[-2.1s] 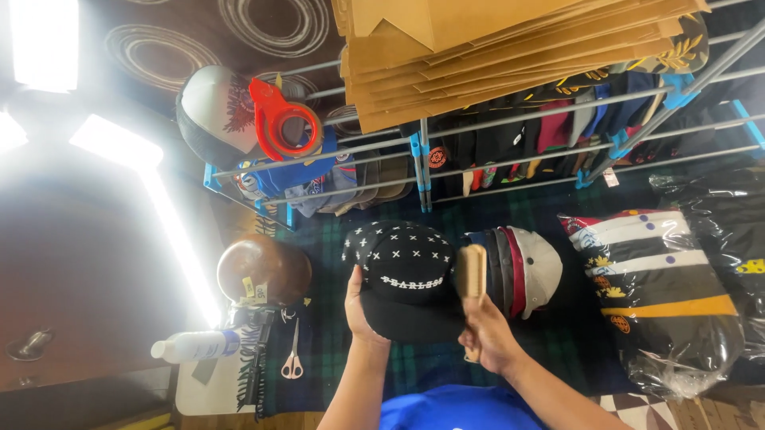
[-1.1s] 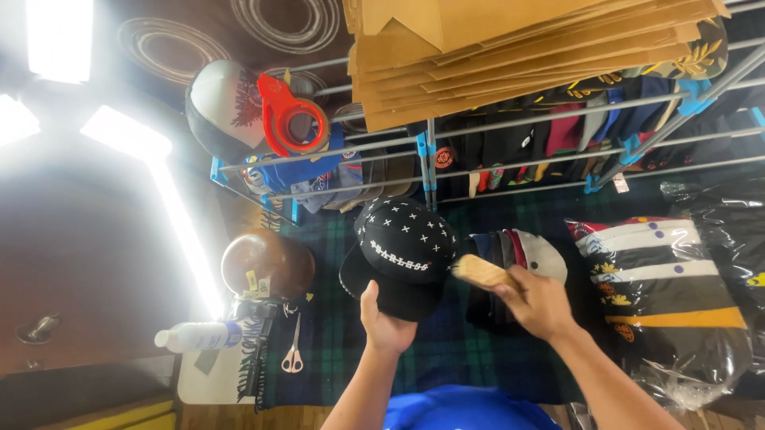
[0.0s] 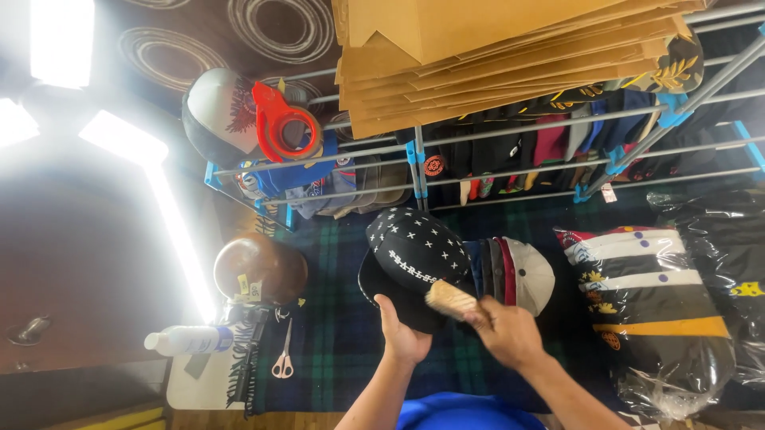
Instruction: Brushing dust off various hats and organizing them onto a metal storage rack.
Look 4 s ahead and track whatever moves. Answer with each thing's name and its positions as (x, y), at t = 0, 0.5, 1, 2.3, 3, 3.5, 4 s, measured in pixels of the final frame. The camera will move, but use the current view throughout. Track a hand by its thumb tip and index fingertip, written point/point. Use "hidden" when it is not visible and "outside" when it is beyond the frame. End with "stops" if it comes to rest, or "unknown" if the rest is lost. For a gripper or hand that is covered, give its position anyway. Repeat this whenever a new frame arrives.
black cap with white crosses: (412, 265) (420, 271) (422, 278) (416, 267) (394, 290) (407, 276) (403, 274)
wooden brush: (461, 306) (447, 311) (453, 298) (508, 301) (460, 279) (426, 300) (424, 321)
left hand: (378, 296)/(413, 269) (376, 299)/(417, 268) (352, 291)/(408, 261) (363, 272)/(357, 283) (338, 282)/(393, 255) (375, 280)/(392, 251) (350, 272)/(388, 251)
right hand: (464, 318)/(478, 317) (457, 324)/(476, 313) (463, 308)/(478, 302) (485, 310)/(484, 313) (467, 292)/(474, 273) (443, 310)/(457, 301) (435, 328)/(448, 328)

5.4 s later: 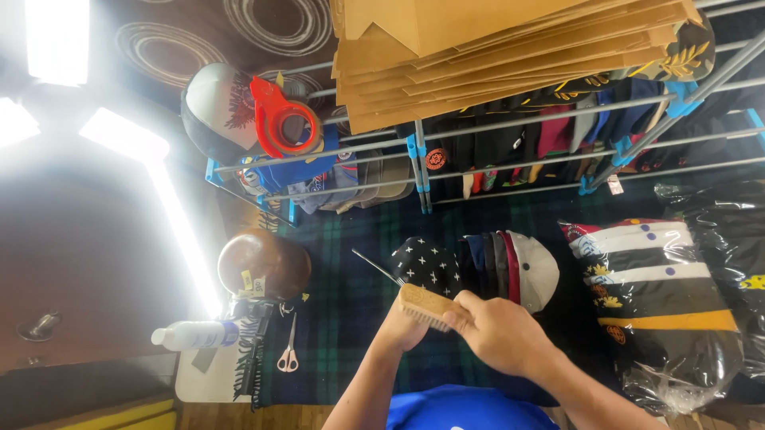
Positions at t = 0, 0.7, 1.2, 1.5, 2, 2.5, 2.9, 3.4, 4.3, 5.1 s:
black cap with white crosses: (421, 269) (411, 281) (378, 275) (398, 298) (391, 298) (387, 280) (377, 295) (358, 236) (300, 168) (310, 166)
wooden brush: (440, 311) (463, 256) (452, 320) (470, 357) (446, 357) stops
left hand: (440, 301)/(425, 313) (427, 320)/(432, 298) (391, 301)/(397, 277) (366, 310)/(385, 287) (358, 277)/(352, 255) (352, 302)/(374, 281) (343, 298)/(359, 276) (329, 262)/(331, 246) (374, 326)/(371, 317) (424, 315)/(424, 305)
right hand: (449, 306)/(464, 310) (470, 254)/(480, 277) (462, 328)/(465, 323) (463, 334)/(465, 328) (429, 291)/(433, 282) (409, 300)/(426, 283) (414, 310)/(411, 294) (403, 256)/(402, 243) (345, 145)/(351, 143) (461, 290)/(465, 281)

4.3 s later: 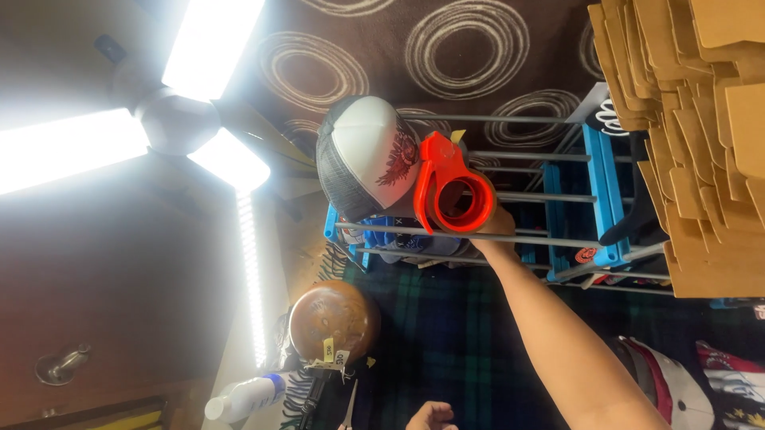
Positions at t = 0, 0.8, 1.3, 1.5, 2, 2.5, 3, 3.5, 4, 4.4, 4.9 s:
wooden brush: outside outside outside outside outside outside outside outside (590, 425) outside (573, 414)
black cap with GANG lettering: (580, 392) (580, 392) (571, 392) (572, 423) (539, 408) (490, 409) (495, 404) (473, 390) (515, 421) outside (524, 428)
left hand: (457, 425)/(450, 409) outside/(528, 417) (541, 384)/(548, 386) (519, 391)/(532, 388) outside/(512, 401) outside/(468, 391) (439, 422)/(485, 403) (409, 403)/(459, 373) (439, 398)/(491, 393) (459, 400)/(513, 404) (462, 418)/(504, 404)
right hand: (465, 210)/(470, 207) outside/(608, 417) outside/(618, 417) outside/(609, 406) outside/(571, 429) outside outside outside outside outside outside/(595, 425)

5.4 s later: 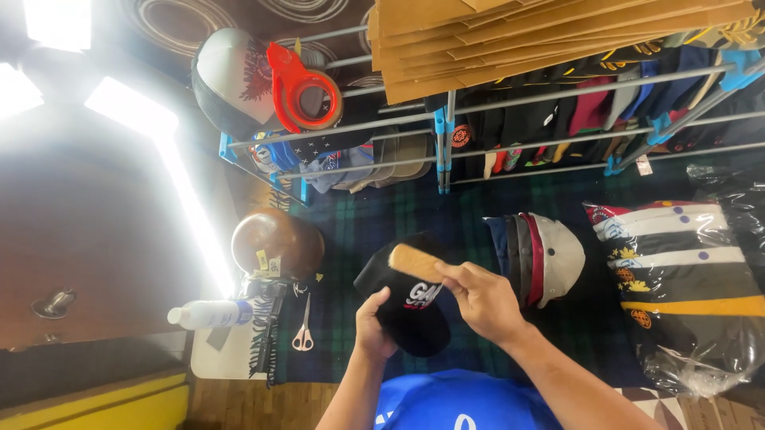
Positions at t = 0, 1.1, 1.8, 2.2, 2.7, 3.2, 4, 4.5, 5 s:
wooden brush: (428, 268) (440, 252) (474, 268) (446, 255) (436, 282) (470, 257) (477, 239) (471, 248) (429, 313)
black cap with GANG lettering: (406, 295) (405, 291) (403, 265) (388, 260) (391, 260) (423, 274) (431, 278) (419, 275) (398, 278)
left hand: (384, 289)/(407, 277) (385, 283)/(394, 260) (362, 292)/(403, 257) (418, 287)/(402, 271) (428, 301)/(418, 272) (407, 297)/(418, 282) (415, 284)/(413, 279) (370, 288)/(393, 262) (335, 278)/(375, 263)
right hand: (451, 281)/(443, 263) (465, 260)/(455, 249) (443, 271)/(460, 277) (459, 266)/(464, 275) (453, 284)/(463, 281) (460, 301)/(468, 261) (450, 259)/(469, 269) (469, 256)/(485, 273) (438, 316)/(462, 311)

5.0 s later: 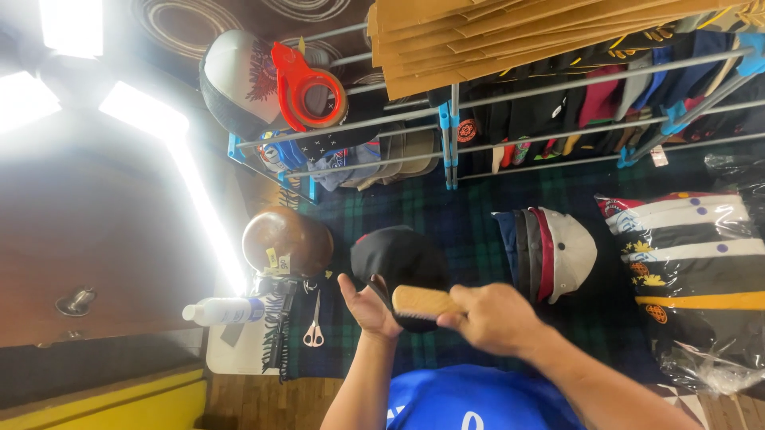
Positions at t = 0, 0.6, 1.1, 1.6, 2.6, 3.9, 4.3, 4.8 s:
wooden brush: (433, 305) (434, 273) (448, 258) (461, 242) (475, 322) stops
black cap with GANG lettering: (400, 270) (408, 267) (415, 269) (417, 277) (430, 306) (407, 271) (406, 177) (377, 129)
left hand: (338, 271)/(378, 256) (339, 274)/(394, 243) (424, 286)/(420, 265) (439, 317)/(452, 287) (390, 304)/(401, 278) (361, 263)/(376, 242) (341, 249)/(340, 222) (391, 308)/(393, 295)
right hand: (441, 308)/(466, 303) (443, 298)/(469, 292) (453, 280)/(481, 282) (467, 255)/(482, 252) (477, 264)/(451, 264) (449, 284)/(438, 282) (425, 214)/(429, 196) (385, 120)/(396, 108)

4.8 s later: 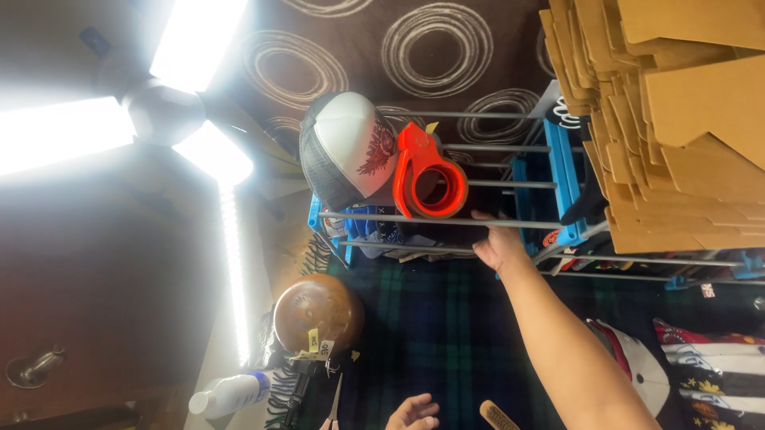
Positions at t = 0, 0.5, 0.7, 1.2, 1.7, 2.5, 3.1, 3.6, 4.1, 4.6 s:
wooden brush: (502, 419) (502, 419) (502, 419) (502, 419) (502, 419) (511, 413) (517, 409) (525, 403) (530, 417) (562, 333)
black cap with GANG lettering: (460, 221) (462, 209) (453, 206) stops
blue Cayler & Sons cap: (577, 360) (577, 360) (577, 360) (581, 358) (554, 375) (512, 383) (447, 392) (478, 400) (515, 373) (582, 407)
left hand: (434, 419)/(430, 398) (432, 426)/(429, 410) (439, 429)/(436, 413) (570, 381)/(564, 377) (499, 363)/(505, 379) (499, 413)/(487, 386) (384, 398)/(416, 373) (408, 391)/(448, 377) (450, 377)/(488, 346) (563, 429)/(540, 363)
right hand: (470, 213)/(478, 201) (457, 218)/(480, 196) (485, 328)/(490, 310) (587, 419)/(587, 397) (599, 417)/(600, 389) (547, 420)/(544, 428) outside/(535, 421) (537, 429)/(539, 404) outside/(547, 421) (587, 365)/(591, 347)

